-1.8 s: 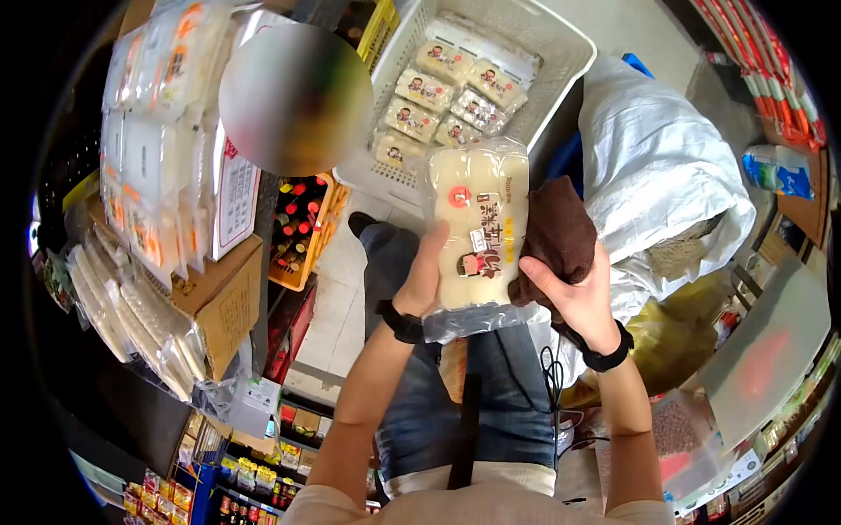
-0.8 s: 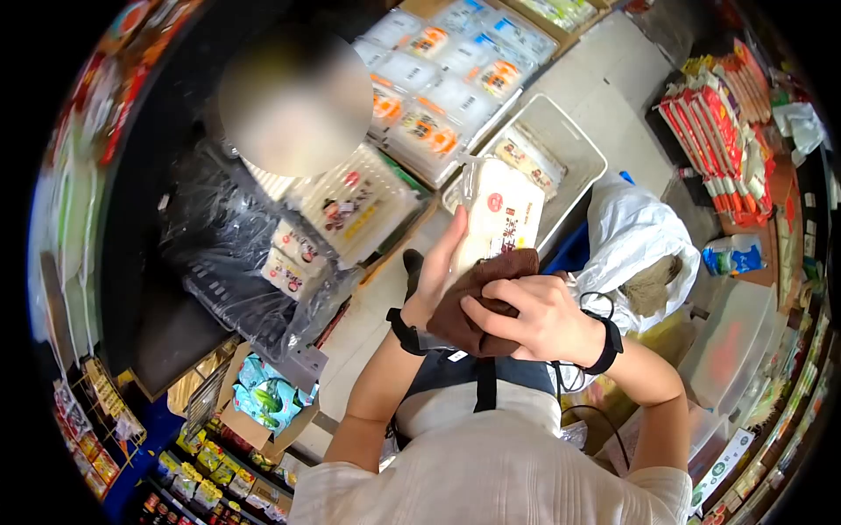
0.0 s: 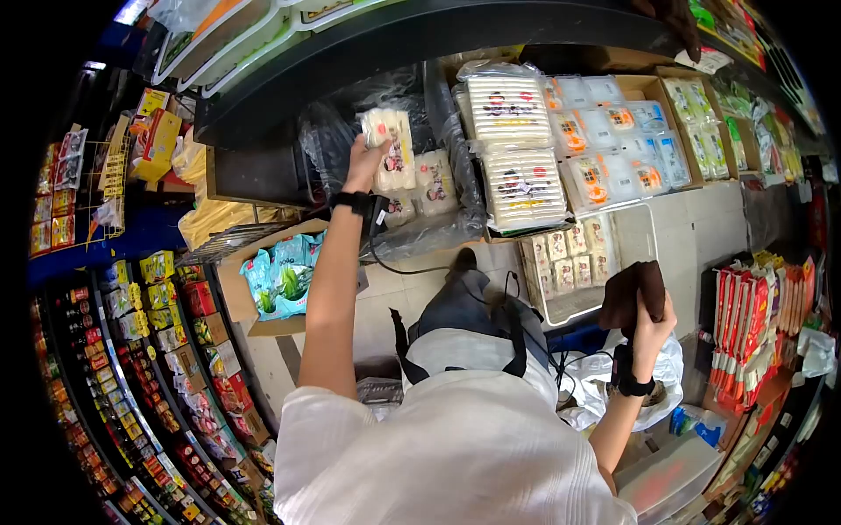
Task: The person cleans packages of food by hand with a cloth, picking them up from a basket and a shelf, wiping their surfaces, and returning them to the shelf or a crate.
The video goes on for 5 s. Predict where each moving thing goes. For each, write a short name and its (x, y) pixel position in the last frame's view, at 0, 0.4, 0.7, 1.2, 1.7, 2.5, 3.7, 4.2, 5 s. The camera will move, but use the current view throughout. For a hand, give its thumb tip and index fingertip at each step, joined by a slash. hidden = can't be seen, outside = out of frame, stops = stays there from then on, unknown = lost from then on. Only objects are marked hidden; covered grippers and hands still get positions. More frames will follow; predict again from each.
brown cloth: (632, 294) (635, 296) (625, 281) (612, 268) (626, 286) (665, 342) (602, 317) (641, 305) (693, 336)
white rice cake package: (390, 148) (390, 194) stops
white rice cake package: (538, 251) (538, 251) (538, 251) (538, 251) (538, 251) (538, 251) (546, 249) (642, 281) (677, 302)
left hand: (391, 136)/(385, 130) (389, 183)/(383, 195) (394, 191)/(380, 186) (456, 174)/(427, 147) (437, 145)/(408, 130) (625, 263)/(624, 262) (549, 262)/(552, 264) (645, 273)/(638, 269) (665, 295)/(674, 295)
right hand: (641, 290)/(646, 284) (645, 290)/(649, 283) (632, 275)/(636, 270) (620, 265)/(624, 261) (634, 286)/(638, 279) (671, 342)/(669, 342) (607, 314)/(606, 316) (642, 302)/(637, 297) (691, 335)/(692, 330)

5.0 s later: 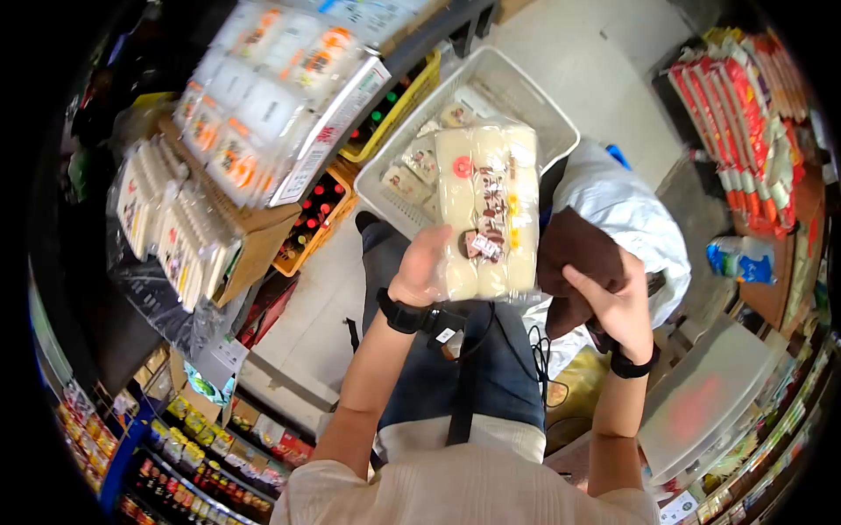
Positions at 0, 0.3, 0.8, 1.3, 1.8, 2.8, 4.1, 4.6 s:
brown cloth: (578, 262) (524, 297) (161, 397) (102, 374) (125, 414) (111, 286) (236, 291) (416, 294)
white rice cake package: (488, 213) (368, 334) (159, 397) (121, 395) (108, 393) (125, 359) (187, 289) (120, 334)
left hand: (429, 227)/(480, 200) (292, 285)/(404, 249) (143, 352)/(165, 333) (115, 370)/(134, 353) (102, 348)/(108, 337) (124, 343)/(136, 319) (187, 279)/(186, 272) (169, 262)/(174, 251)
right hand: (567, 267)/(574, 248) (519, 311)/(506, 261) (182, 418)/(153, 396) (111, 377)/(93, 370) (147, 428)/(119, 420) (116, 281)/(100, 279) (247, 289)/(224, 265) (439, 299)/(443, 276)

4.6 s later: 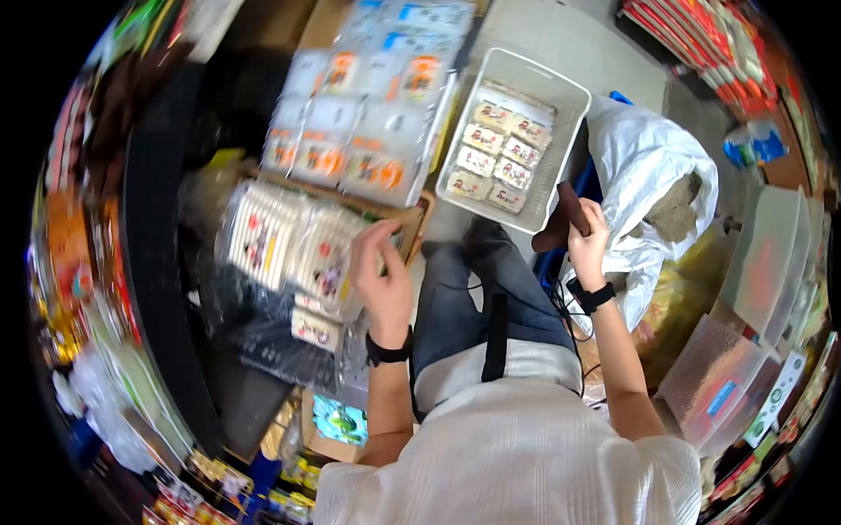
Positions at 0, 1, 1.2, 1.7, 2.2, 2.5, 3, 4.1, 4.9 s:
brown cloth: (561, 219) (537, 193) (540, 195) (535, 188) (556, 157) (552, 158) (550, 139) (483, 253) (305, 376)
white rice cake package: (468, 186) (474, 181) (473, 180) (482, 175) (526, 133) (524, 129) (532, 160) (465, 374) (304, 431)
left hand: (382, 234)/(391, 219) (471, 181)/(474, 177) (472, 181)/(475, 177) (477, 183)/(478, 178) (518, 135)/(517, 132) (509, 129)/(518, 133) (524, 145)/(540, 149) (466, 301)/(495, 276) (323, 404)/(327, 390)
right hand: (577, 216)/(575, 198) (541, 190)/(542, 186) (543, 191)/(544, 187) (540, 185)/(541, 181) (555, 156)/(555, 152) (543, 158)/(544, 152) (546, 147)/(548, 134) (481, 254)/(476, 246) (320, 371)/(291, 377)

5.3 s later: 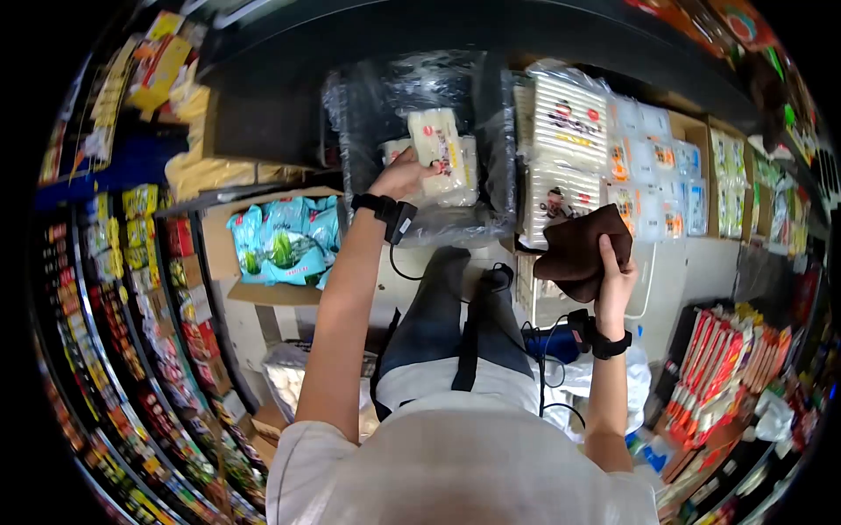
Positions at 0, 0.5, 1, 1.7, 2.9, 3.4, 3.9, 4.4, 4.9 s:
brown cloth: (583, 251) (612, 283) (631, 332) (635, 400) (610, 425) (593, 354) (581, 321) (570, 317) (573, 317)
white rice cake package: (438, 151) (447, 169) (456, 165) stops
left hand: (440, 165)/(440, 146) (453, 184)/(450, 169) (477, 177)/(480, 164) (741, 373)/(751, 362) (774, 466)/(786, 452) (622, 281)/(623, 283) (595, 258)/(581, 257) stops
right hand: (606, 236)/(600, 233) (632, 273)/(627, 268) (655, 323)/(653, 315) (654, 393)/(661, 385) (618, 428)/(617, 428) (597, 356)/(598, 358) (584, 322)/(582, 323) (572, 318)/(571, 320) (575, 318)/(574, 319)

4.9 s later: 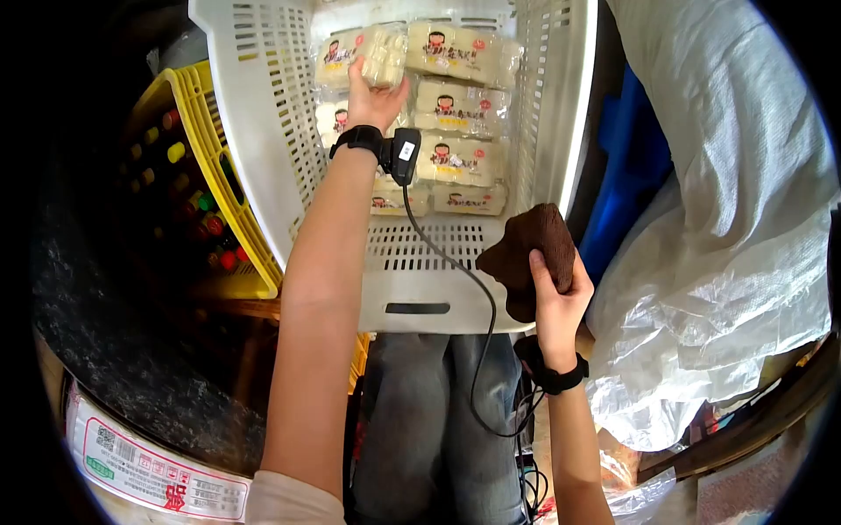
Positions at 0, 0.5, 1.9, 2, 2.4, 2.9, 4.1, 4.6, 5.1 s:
brown cloth: (528, 256) (571, 331) hidden hidden hidden outside outside outside outside
white rice cake package: (364, 58) (416, 214) hidden hidden hidden outside outside outside (283, 495)
left hand: (366, 54)/(388, 69) (407, 304)/(400, 222) unknown
right hand: (535, 251)/(541, 248) (586, 324)/(591, 306) unknown

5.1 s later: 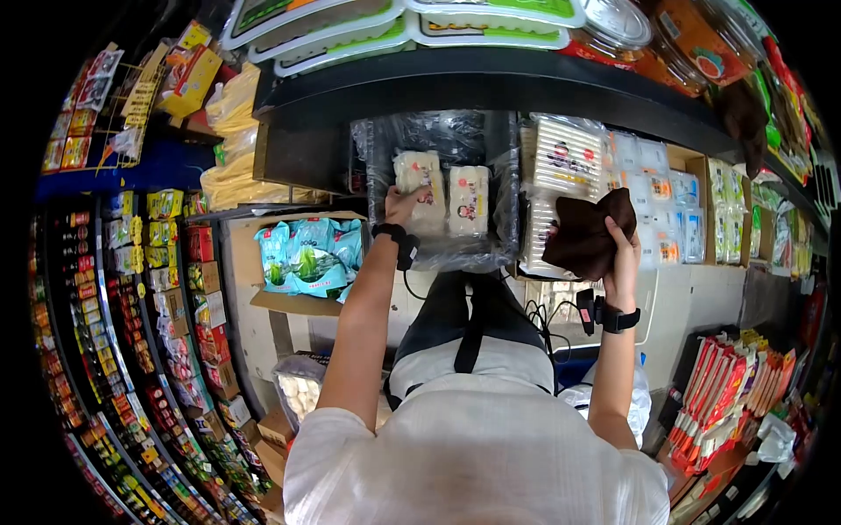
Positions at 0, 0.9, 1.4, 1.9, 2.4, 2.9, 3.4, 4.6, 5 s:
brown cloth: (589, 234) (588, 237) (585, 229) (507, 220) (492, 211) (482, 221) (552, 292) (634, 407) (640, 384)
left hand: (429, 184)/(407, 184) (426, 196)/(424, 190) (421, 192)/(422, 190) (496, 227)/(478, 179) (473, 208)/(469, 181) (454, 213)/(454, 186) (538, 282)/(551, 258) (644, 400)/(642, 398) (651, 380)/(647, 378)
right hand: (610, 217)/(612, 206) (610, 221)/(613, 212) (606, 213)/(618, 193) (515, 218)/(520, 183) (506, 212)/(503, 176) (491, 232)/(504, 188) (580, 309)/(581, 291) (641, 414)/(641, 410) (645, 387)/(642, 380)

